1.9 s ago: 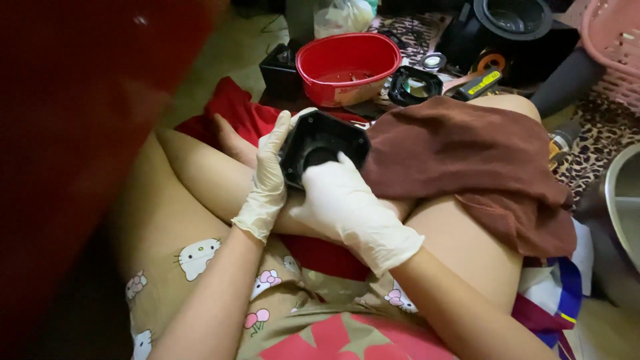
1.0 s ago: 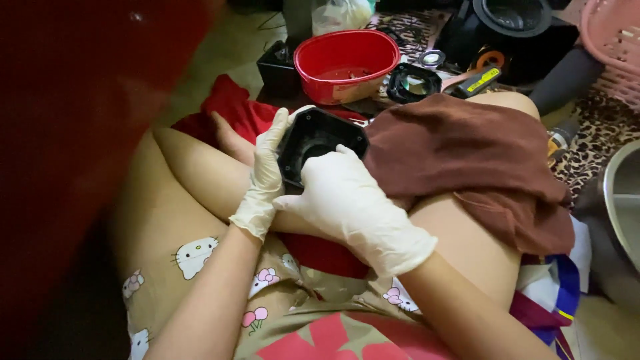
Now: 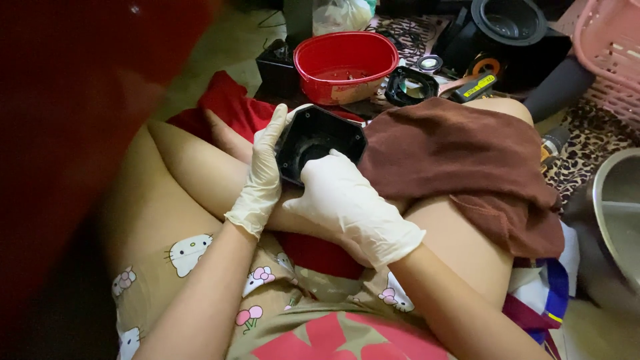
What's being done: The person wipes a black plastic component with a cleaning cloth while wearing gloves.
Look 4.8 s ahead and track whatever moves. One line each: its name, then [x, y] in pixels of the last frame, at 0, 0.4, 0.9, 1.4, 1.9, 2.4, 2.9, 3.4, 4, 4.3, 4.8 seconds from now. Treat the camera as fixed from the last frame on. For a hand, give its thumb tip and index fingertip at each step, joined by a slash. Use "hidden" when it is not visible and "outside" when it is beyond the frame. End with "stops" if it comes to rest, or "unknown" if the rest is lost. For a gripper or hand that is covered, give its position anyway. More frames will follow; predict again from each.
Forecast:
right hand: [278, 208]/[299, 179] [301, 205]/[318, 194] [284, 204]/[309, 192] [288, 204]/[311, 187] [299, 201]/[320, 191] [281, 204]/[296, 189] [296, 206]/[313, 188] [306, 205]/[316, 192] [304, 211]/[320, 195] [305, 206]/[317, 192] [290, 208]/[316, 190]

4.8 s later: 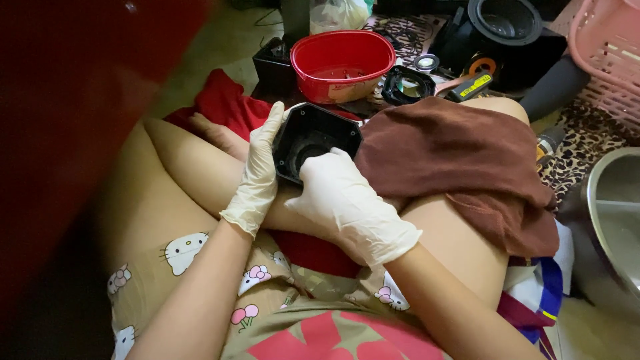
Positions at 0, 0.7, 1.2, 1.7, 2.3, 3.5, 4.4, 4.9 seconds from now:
black octagonal plastic housing: [316, 141] [315, 137] [314, 139] [315, 135] [316, 135] [303, 156] stops
left hand: [290, 99]/[305, 101] [283, 100]/[295, 105] [284, 106]/[294, 110] [289, 109]/[297, 113] [276, 115]/[285, 105] [268, 114]/[228, 101] [281, 107]/[223, 104] [281, 108]/[261, 99]
right hand: [286, 207]/[312, 189] [284, 194]/[290, 179] [280, 196]/[290, 172] [287, 185]/[297, 174] [306, 185]/[310, 174] [296, 130]/[289, 114] [293, 121]/[289, 112] [292, 125]/[296, 112]

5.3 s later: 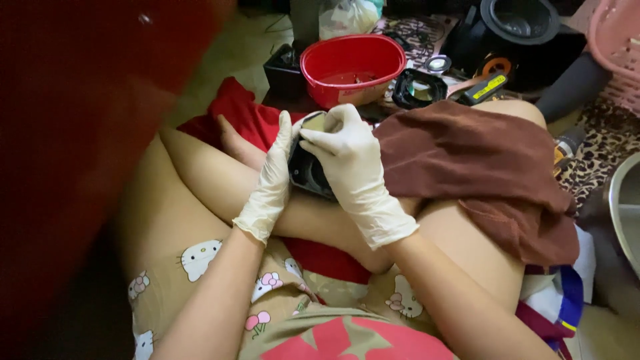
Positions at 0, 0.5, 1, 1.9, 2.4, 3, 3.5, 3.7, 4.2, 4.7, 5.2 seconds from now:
black octagonal plastic housing: [312, 164] [313, 161] [310, 161] [308, 161] [307, 162] [317, 156] [322, 149] stops
small yellowish cleaning cloth: [315, 123] [312, 127] [319, 111] [316, 111] [314, 111] [301, 130] [296, 156] [297, 166] [305, 170] [324, 184] [340, 196]
left hand: [288, 114]/[309, 109] [284, 119]/[285, 106] [282, 114]/[282, 105] [285, 117]/[227, 115] [293, 113]/[227, 113] [268, 115]/[216, 126] [264, 120]/[224, 125] [266, 115]/[232, 114] [290, 120]/[223, 123] [298, 119]/[298, 119] [299, 120]/[235, 115]
right hand: [302, 137]/[305, 129] [313, 136]/[314, 130] [315, 131]/[309, 115] [315, 129]/[308, 114] [313, 129]/[306, 116] [303, 148]/[297, 139] [303, 171]/[299, 165] [305, 176]/[297, 174] [310, 173]/[299, 172] [321, 204]/[326, 202] [345, 201]/[338, 197]

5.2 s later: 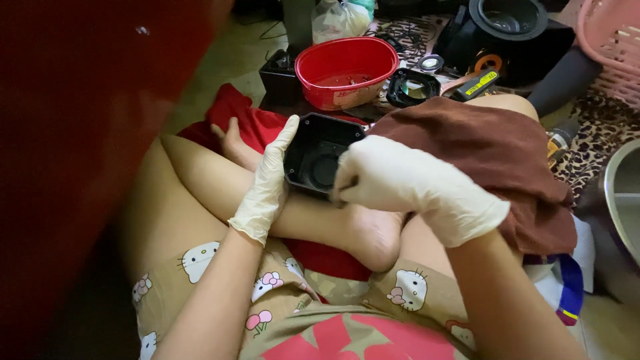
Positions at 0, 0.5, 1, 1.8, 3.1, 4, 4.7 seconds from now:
black octagonal plastic housing: [322, 154] [326, 155] [324, 159] [327, 159] [330, 158] [341, 173] [337, 169]
small yellowish cleaning cloth: [338, 196] [380, 134] [341, 178] [355, 161] [367, 134] [356, 133] [353, 131]
left hand: [297, 122]/[233, 118] [289, 123]/[310, 121] [291, 124]/[233, 121] [295, 119]/[300, 118] [301, 122]/[304, 119] [332, 143]/[330, 116] [327, 134]/[330, 113]
right hand: [343, 200]/[336, 196] [391, 124]/[385, 135] [346, 197]/[330, 169] [352, 175]/[344, 156] [348, 141]/[360, 125] [337, 140]/[351, 135] [344, 130]/[353, 129]

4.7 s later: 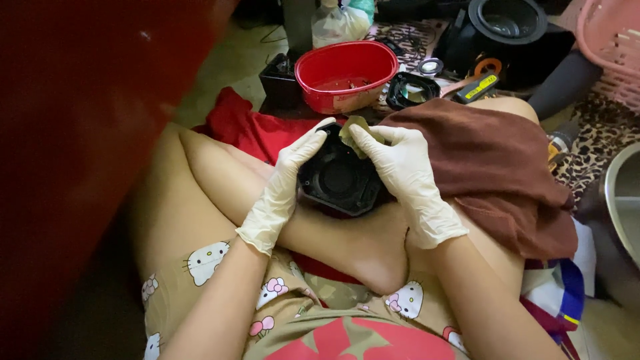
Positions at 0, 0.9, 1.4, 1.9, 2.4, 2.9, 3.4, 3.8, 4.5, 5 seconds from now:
black octagonal plastic housing: [339, 172] [333, 163] [331, 161] [339, 171] [332, 159] [335, 161] [346, 179] [340, 175] [317, 150] [330, 165]
small yellowish cleaning cloth: [355, 134] [374, 123] [366, 125] [358, 128] [378, 117] [369, 122] [350, 133] [361, 128] [385, 119] [357, 183]
left hand: [329, 137]/[331, 116] [309, 127]/[314, 131] [307, 127]/[312, 130] [325, 134]/[324, 131] [311, 125]/[314, 128] [314, 127]/[314, 127] [345, 147]/[342, 129] [337, 147]/[334, 133] [308, 116]/[286, 116] [322, 136]/[315, 122]
right hand: [345, 133]/[355, 132] [367, 124]/[373, 130] [356, 129]/[365, 128] [349, 136]/[359, 136] [363, 120]/[377, 119] [358, 130]/[366, 134] [337, 143]/[352, 137] [344, 136]/[359, 126] [380, 118]/[385, 122] [354, 191]/[367, 199]

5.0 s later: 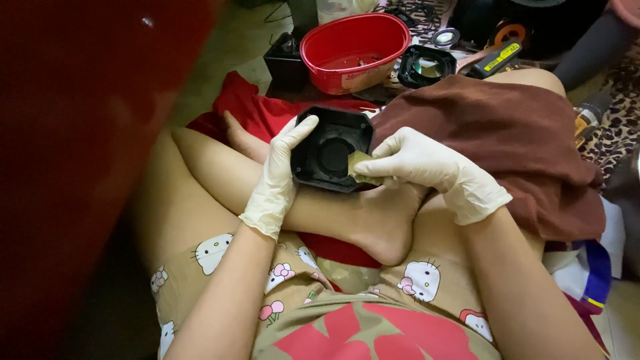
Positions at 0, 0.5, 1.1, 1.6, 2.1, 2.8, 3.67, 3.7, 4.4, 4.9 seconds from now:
black octagonal plastic housing: [332, 149] [332, 147] [333, 145] [333, 146] [330, 147] [340, 178] [351, 166] [349, 163] [339, 146] [310, 138]
small yellowish cleaning cloth: [361, 167] [362, 150] [362, 160] [366, 166] [374, 153] [379, 165] [355, 144] [353, 141] [348, 137] [310, 130]
left hand: [322, 118]/[316, 105] [320, 119]/[316, 107] [322, 116]/[319, 107] [322, 116]/[319, 108] [315, 126]/[310, 117] [322, 143]/[302, 110] [377, 198]/[338, 113] [377, 195]/[335, 112] [357, 186]/[295, 103] [311, 125]/[297, 108]
right hand: [358, 175]/[372, 183] [355, 153]/[371, 168] [357, 166]/[372, 176] [360, 172]/[378, 182] [368, 156]/[385, 171] [368, 158]/[387, 182] [353, 146]/[357, 142] [353, 144]/[357, 138] [349, 135]/[371, 93] [310, 123]/[312, 125]

